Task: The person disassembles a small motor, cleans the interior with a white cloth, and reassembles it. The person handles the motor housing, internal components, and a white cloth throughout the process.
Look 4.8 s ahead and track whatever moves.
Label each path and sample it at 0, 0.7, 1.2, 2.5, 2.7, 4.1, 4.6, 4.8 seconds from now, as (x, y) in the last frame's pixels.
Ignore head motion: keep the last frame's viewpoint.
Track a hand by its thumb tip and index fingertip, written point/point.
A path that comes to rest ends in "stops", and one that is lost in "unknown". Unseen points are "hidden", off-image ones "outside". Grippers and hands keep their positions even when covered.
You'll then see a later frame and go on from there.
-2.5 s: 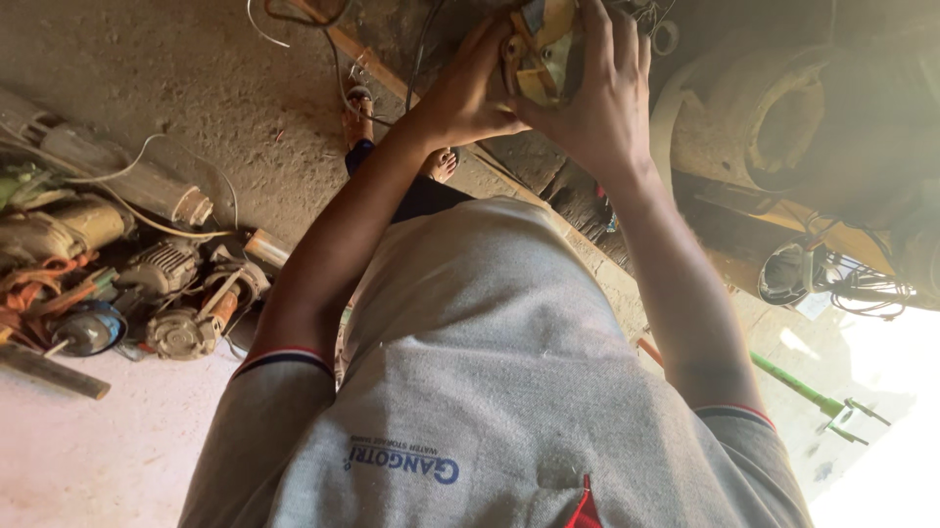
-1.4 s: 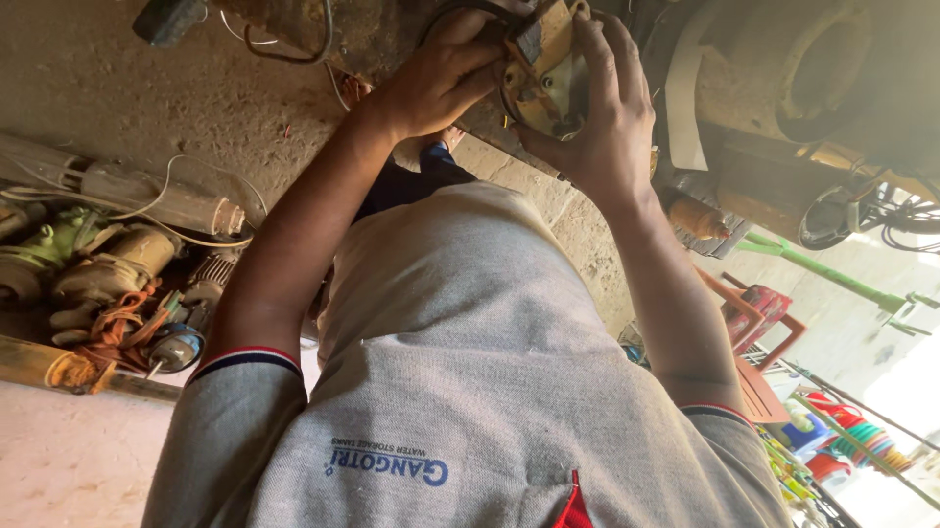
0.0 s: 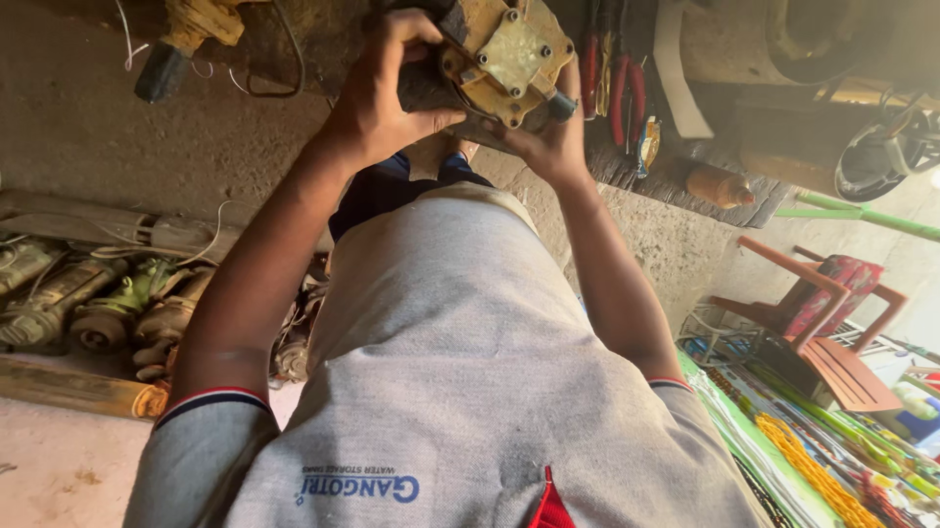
small yellowish pump motor with black cable: (496, 62) (492, 48) (490, 28) (509, 39) (503, 34) (502, 41) stops
left hand: (466, 111)/(430, 25) (469, 100)/(427, 29) (477, 102)/outside (471, 101)/(544, 13) (467, 98)/(544, 8) (494, 93)/(461, 69) (487, 80)/(474, 77) (488, 78)/(469, 56)
right hand: (487, 127)/(539, 39) (488, 117)/(551, 33) (510, 84)/(529, 64) (550, 63)/(564, 49) (549, 57)/(550, 56) (505, 107)/outside (511, 105)/outside (509, 102)/outside

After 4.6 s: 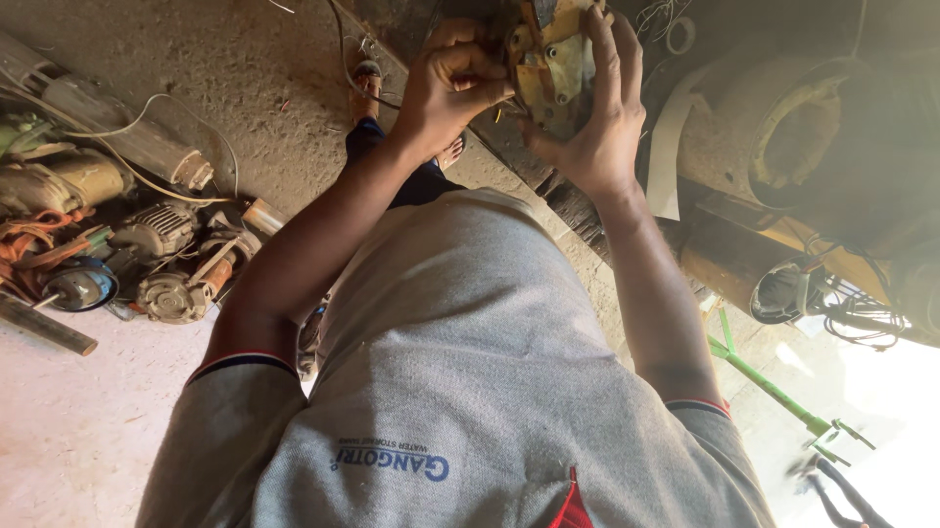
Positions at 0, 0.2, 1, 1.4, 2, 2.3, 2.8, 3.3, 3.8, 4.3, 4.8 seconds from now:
small yellowish pump motor with black cable: (546, 66) (548, 67) (542, 71) (521, 57) (530, 54) (527, 49) (546, 72) (568, 86) (579, 96) (569, 67) (562, 66)
left hand: (514, 89)/(504, 81) (515, 89)/(506, 62) (500, 81)/(490, 36) (510, 73)/(505, 25) (524, 89)/(516, 13) (527, 102)/(520, 13) (535, 136)/(539, 30) (546, 136)/(553, 30) (560, 177)/(598, 69) (597, 163)/(593, 54) (612, 133)/(603, 63)
right hand: (526, 122)/(603, 22) (525, 118)/(603, 21) (524, 123)/(590, 22) (508, 93)/outside (503, 97)/(549, 12) (501, 89)/outside (514, 142)/(574, 44) (528, 123)/(593, 63) (550, 155)/(625, 110) (558, 137)/(628, 72) (555, 173)/(622, 104)

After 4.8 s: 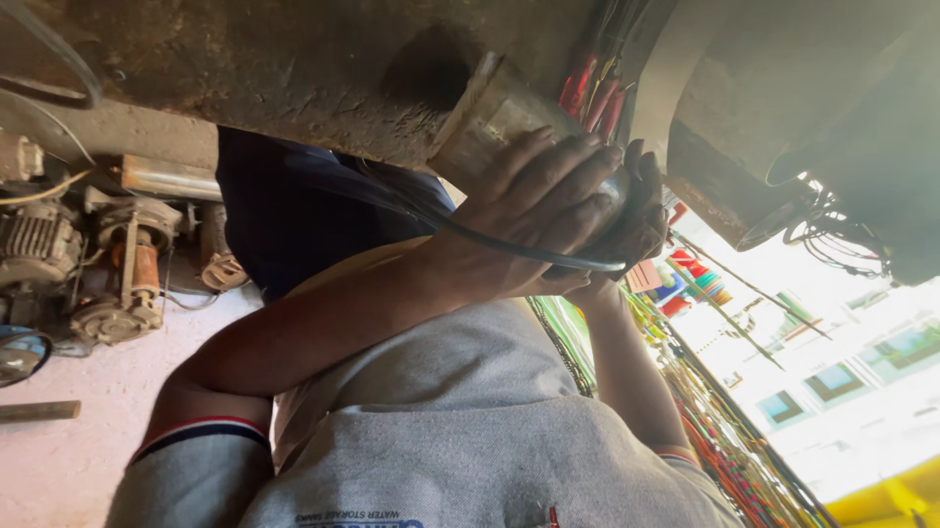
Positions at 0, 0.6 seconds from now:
left hand: (600, 270)/(596, 194) (608, 248)/(599, 180)

